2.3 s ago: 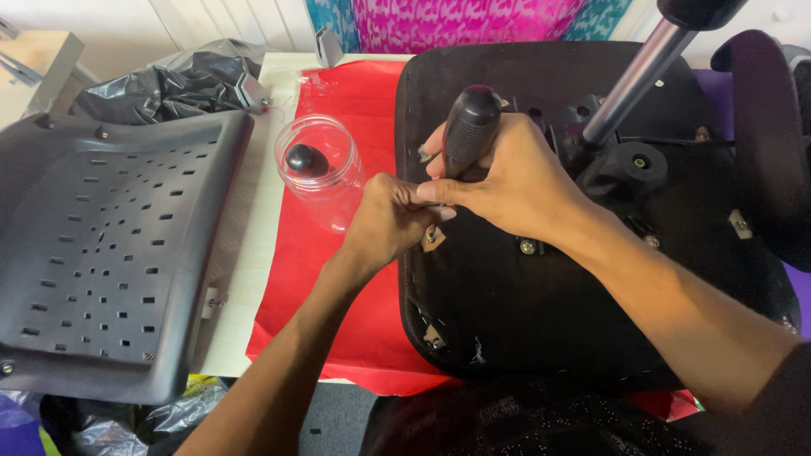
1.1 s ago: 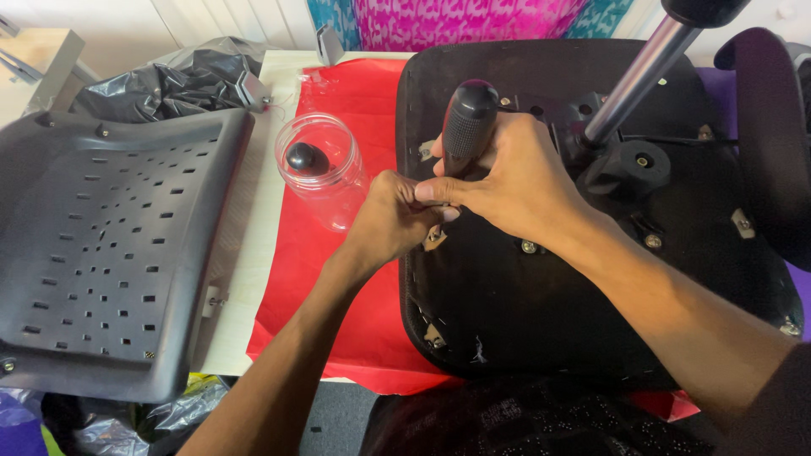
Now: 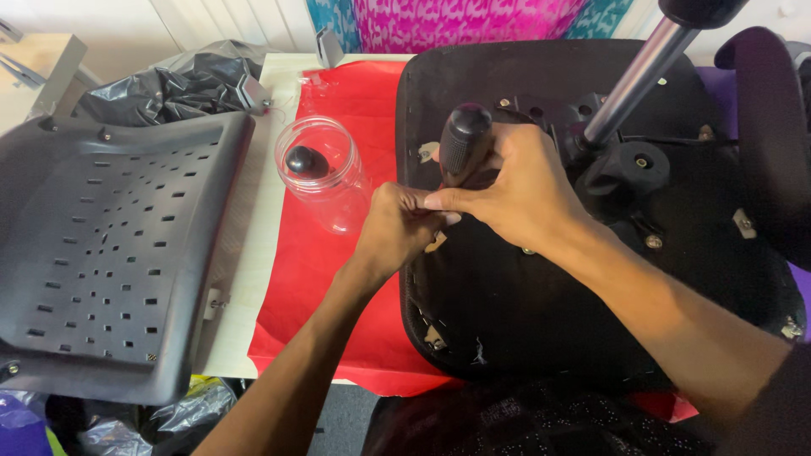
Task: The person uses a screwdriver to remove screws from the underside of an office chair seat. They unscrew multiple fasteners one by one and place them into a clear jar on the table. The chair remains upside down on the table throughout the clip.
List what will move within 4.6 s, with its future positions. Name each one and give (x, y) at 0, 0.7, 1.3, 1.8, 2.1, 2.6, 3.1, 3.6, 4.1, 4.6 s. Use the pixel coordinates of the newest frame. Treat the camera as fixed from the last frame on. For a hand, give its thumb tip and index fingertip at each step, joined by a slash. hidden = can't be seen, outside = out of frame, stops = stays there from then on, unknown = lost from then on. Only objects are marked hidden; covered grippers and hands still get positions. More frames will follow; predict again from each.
black-handled screwdriver: (454, 170) (464, 144) (449, 147) (452, 144) (452, 150) (452, 150) (449, 152) (454, 149) (440, 150) (448, 161)
left hand: (454, 217)/(454, 221) (454, 202)/(459, 188) (452, 205)/(459, 199) (448, 202)/(461, 196) (452, 207)/(461, 200) (451, 206)/(452, 207) (453, 205)/(454, 195) (455, 208)/(456, 201) (448, 202)/(442, 215) (452, 216)/(454, 217)
right hand: (432, 204)/(449, 167) (438, 175)/(455, 135) (430, 191)/(446, 150) (434, 176)/(453, 127) (429, 187)/(447, 145) (439, 186)/(432, 130) (440, 188)/(424, 135) (436, 187)/(440, 138) (425, 190)/(429, 151) (436, 195)/(418, 156)

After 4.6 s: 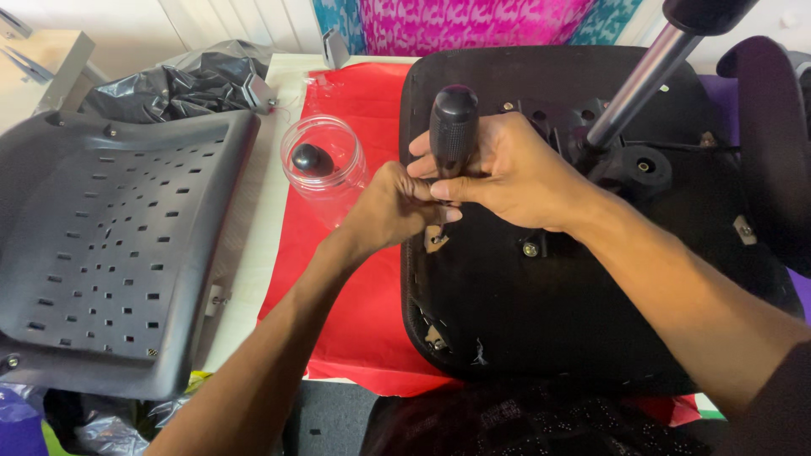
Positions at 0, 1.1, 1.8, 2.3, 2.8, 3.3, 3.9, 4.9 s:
left hand: (452, 214)/(454, 214) (455, 203)/(449, 207) (454, 206)/(445, 211) (455, 207)/(451, 192) (453, 213)/(451, 204) (456, 213)/(451, 212) (455, 220)/(451, 224) (455, 197)/(449, 199)
right hand: (436, 192)/(418, 153) (436, 185)/(431, 164) (440, 186)/(415, 127) (427, 192)/(431, 136) (443, 185)/(422, 131) (447, 190)/(425, 141) (438, 202)/(429, 159) (449, 182)/(428, 120)

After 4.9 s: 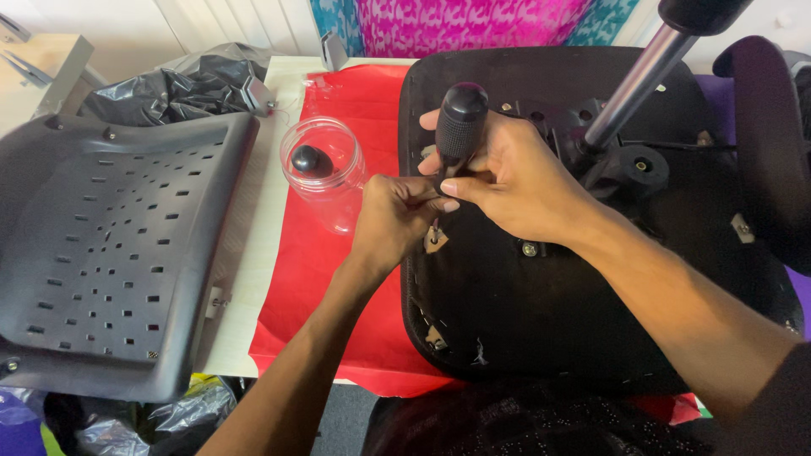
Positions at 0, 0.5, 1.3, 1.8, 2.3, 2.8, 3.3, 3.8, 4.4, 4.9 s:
black-handled screwdriver: (454, 155) (447, 155) (456, 141) (504, 148) (475, 191) (479, 189) (482, 164) (461, 84) (440, 77) (437, 79)
small metal screw: (433, 238) (432, 239) (434, 240) (423, 225) (414, 212) (392, 227) (372, 241) hidden hidden (376, 244)
left hand: (455, 202)/(449, 203) (453, 209)/(451, 209) (457, 219)/(447, 199) (441, 241)/(446, 224) (405, 209)/(408, 203) (370, 239)/(385, 216) (372, 241)/(378, 224) (449, 138)/(440, 117) (445, 125)/(431, 136) (440, 127)/(446, 128)
right hand: (450, 187)/(428, 126) (437, 189)/(433, 141) (449, 181)/(434, 123) (488, 161)/(503, 116) (462, 192)/(470, 177) (471, 184)/(474, 183) (474, 158)/(484, 152) (443, 97)/(464, 49) (427, 90)/(439, 51) (420, 93)/(433, 58)

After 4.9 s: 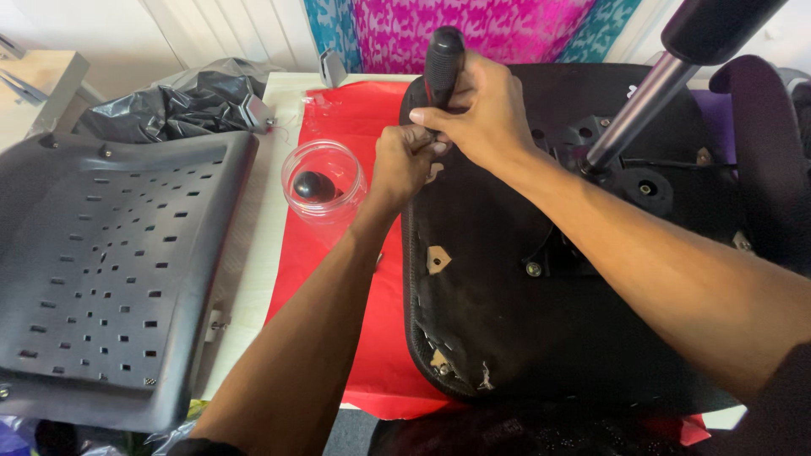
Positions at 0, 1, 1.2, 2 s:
right hand: (421, 115)/(433, 80) (426, 127)/(428, 103) (437, 128)/(425, 101) (442, 127)/(420, 84)

